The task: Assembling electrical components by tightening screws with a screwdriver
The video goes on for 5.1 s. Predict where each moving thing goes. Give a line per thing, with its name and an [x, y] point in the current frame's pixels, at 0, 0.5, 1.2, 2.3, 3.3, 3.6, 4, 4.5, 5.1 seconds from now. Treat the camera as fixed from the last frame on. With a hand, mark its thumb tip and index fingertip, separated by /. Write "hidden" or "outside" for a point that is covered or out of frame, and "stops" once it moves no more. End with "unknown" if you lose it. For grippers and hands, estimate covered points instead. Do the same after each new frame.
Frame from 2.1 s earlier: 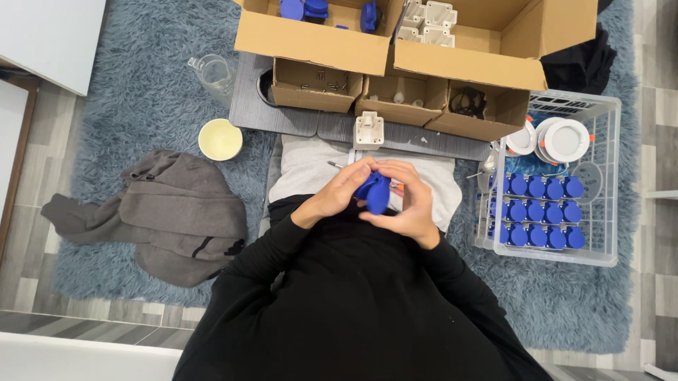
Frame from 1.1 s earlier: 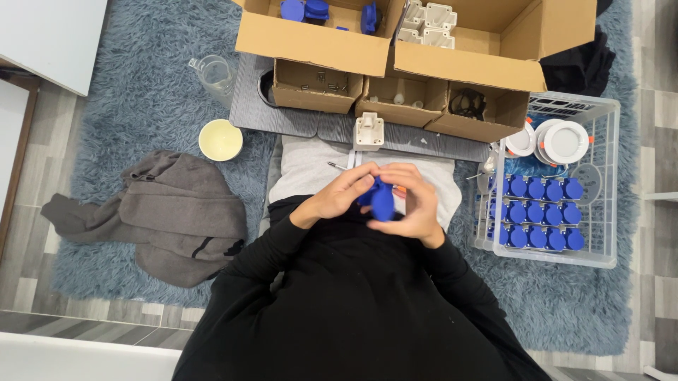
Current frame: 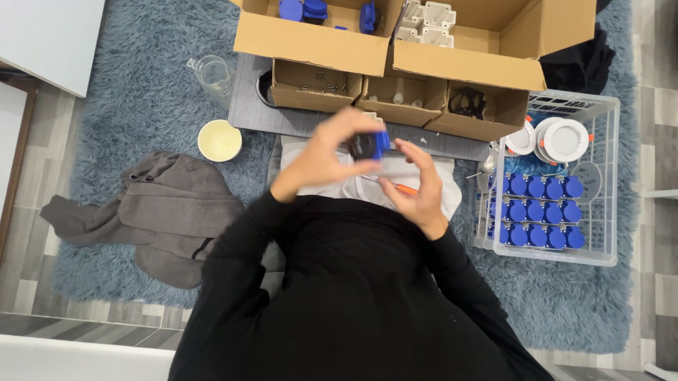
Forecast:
blue socket cover with hinged lid: [369, 145] [329, 17] hidden hidden hidden hidden hidden hidden hidden
white square socket housing: [371, 120] [371, 120] [371, 120] [361, 134] [360, 143] [359, 144] [361, 143] stops
left hand: [382, 166]/[384, 126] [338, 36]/[329, 13] [359, 150]/[355, 124] [374, 159]/[362, 121] stops
right hand: [380, 174]/[400, 147] [396, 160]/[403, 143] [407, 158]/[420, 142] [383, 147]/[380, 140] [367, 131]/[360, 130] [368, 132]/[360, 131] [369, 133]/[362, 132] stops

